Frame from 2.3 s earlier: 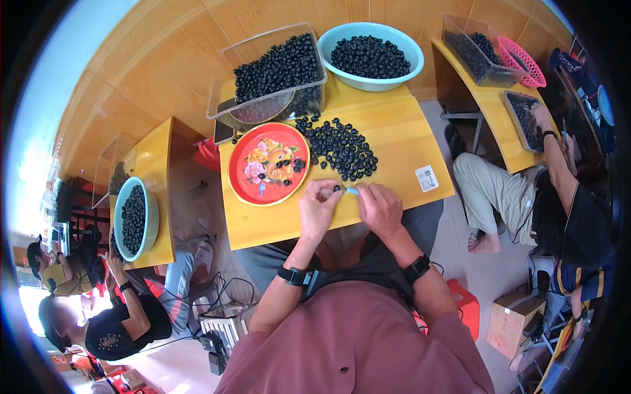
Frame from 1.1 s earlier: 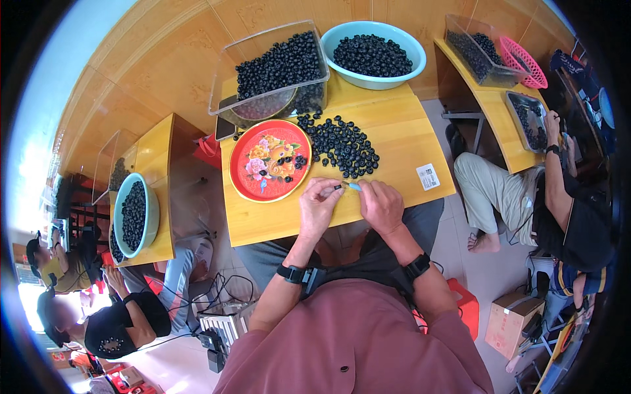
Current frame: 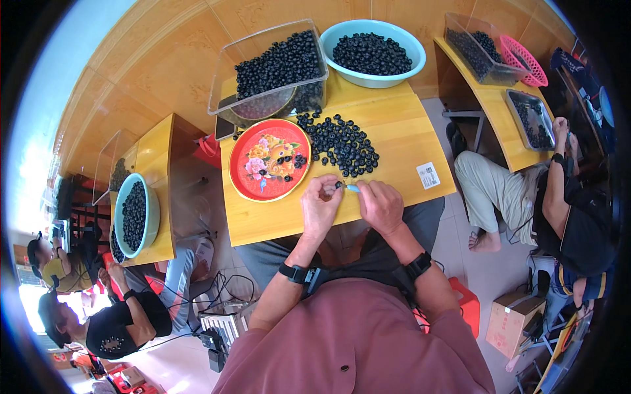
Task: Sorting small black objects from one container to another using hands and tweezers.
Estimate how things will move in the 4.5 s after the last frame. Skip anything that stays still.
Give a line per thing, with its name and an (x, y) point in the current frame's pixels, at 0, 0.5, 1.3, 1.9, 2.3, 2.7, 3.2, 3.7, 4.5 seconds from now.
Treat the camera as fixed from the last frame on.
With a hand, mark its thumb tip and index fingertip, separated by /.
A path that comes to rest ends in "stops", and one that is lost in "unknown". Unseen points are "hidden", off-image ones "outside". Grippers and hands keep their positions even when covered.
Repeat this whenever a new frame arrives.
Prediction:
small black bead: (324, 161) (324, 161) (324, 161) (324, 161) (325, 165) (335, 181) (341, 186) (342, 186) (298, 160)
left hand: (340, 188)/(333, 177) (341, 190)/(334, 177) (339, 190)/(333, 180) (318, 166)/(317, 157) (327, 171)/(325, 161) (341, 185)/(335, 178) (342, 189)/(338, 179) (343, 190)/(336, 180) (302, 163)/(300, 156)

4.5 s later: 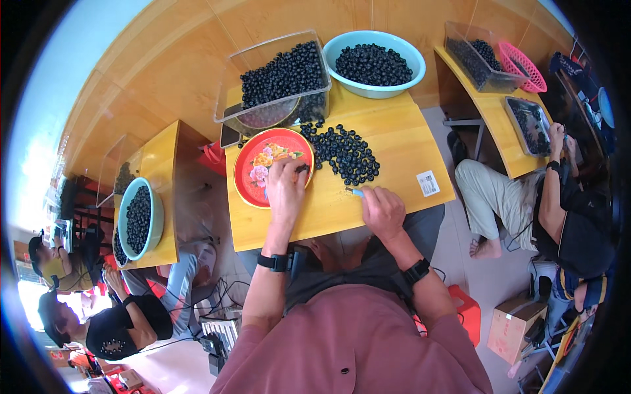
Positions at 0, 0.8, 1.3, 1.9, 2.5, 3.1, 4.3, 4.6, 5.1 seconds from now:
small black bead: hidden (335, 181) (341, 192) (343, 194) (340, 192) (337, 192) (339, 192) (325, 188) hidden
left hand: (305, 172)/(303, 165) (335, 183)/(336, 177) (343, 196)/(339, 184) (345, 197)/(341, 186) (343, 196)/(340, 188) (341, 194)/(338, 187) (341, 195)/(337, 187) (328, 191)/(326, 184) (322, 168)/(324, 156)

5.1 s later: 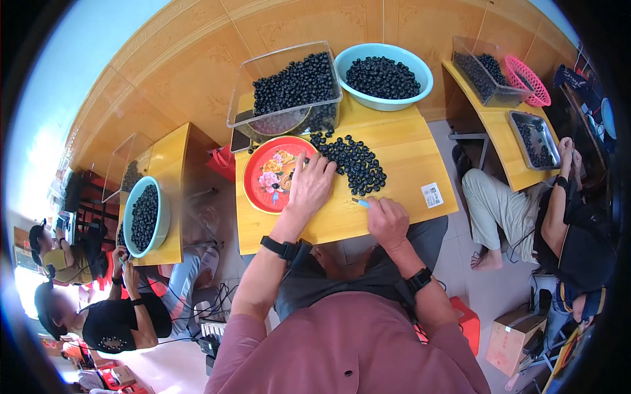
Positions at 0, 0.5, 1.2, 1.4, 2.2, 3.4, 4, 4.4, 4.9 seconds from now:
small black bead: hidden hidden (345, 189) (343, 198) (351, 204) (329, 193) hidden hidden hidden
small black bead: hidden hidden hidden (329, 180) (329, 180) (329, 180) (336, 188) (342, 193) (341, 201)
left hand: (330, 176)/(333, 165) (336, 184)/(340, 180) (347, 195)/(347, 188) (346, 203)/(344, 193) (352, 207)/(348, 197) (328, 196)/(326, 189) (332, 185)/(327, 175) (344, 196)/(343, 188) (345, 204)/(343, 195)

